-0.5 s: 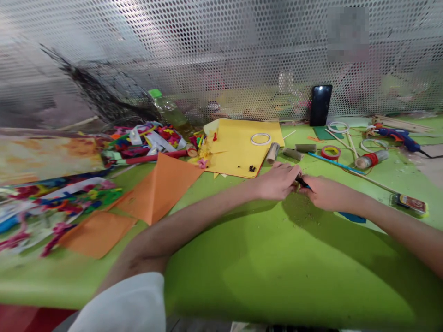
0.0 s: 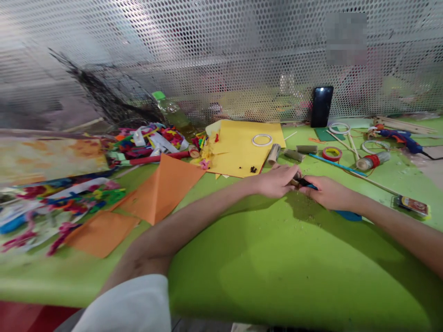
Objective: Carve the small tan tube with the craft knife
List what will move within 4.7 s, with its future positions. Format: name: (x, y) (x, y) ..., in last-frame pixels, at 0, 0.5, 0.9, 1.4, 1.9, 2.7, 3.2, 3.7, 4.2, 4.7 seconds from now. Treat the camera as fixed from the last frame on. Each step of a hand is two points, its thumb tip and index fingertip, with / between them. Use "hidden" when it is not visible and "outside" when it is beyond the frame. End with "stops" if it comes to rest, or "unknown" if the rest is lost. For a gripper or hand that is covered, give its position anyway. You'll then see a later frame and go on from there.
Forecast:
blue and black craft knife: (327, 197) (332, 189) (332, 188) (332, 187) (332, 187) (332, 188) (329, 190) (330, 185) stops
left hand: (295, 188)/(297, 181) (297, 190)/(300, 179) (296, 193)/(301, 181) (295, 190)/(300, 181) (295, 190)/(300, 182) (294, 192)/(299, 184) (304, 196)/(300, 182) (304, 195)/(300, 181) (307, 192)/(298, 184) (308, 193)/(299, 184)
right hand: (300, 189)/(301, 193) (308, 172)/(312, 176) (307, 171)/(314, 175) (307, 171)/(315, 176) (307, 171)/(316, 175) (307, 171)/(315, 175) (302, 186)/(307, 183) (305, 188)/(311, 181) (305, 189)/(313, 179) (305, 188)/(312, 183)

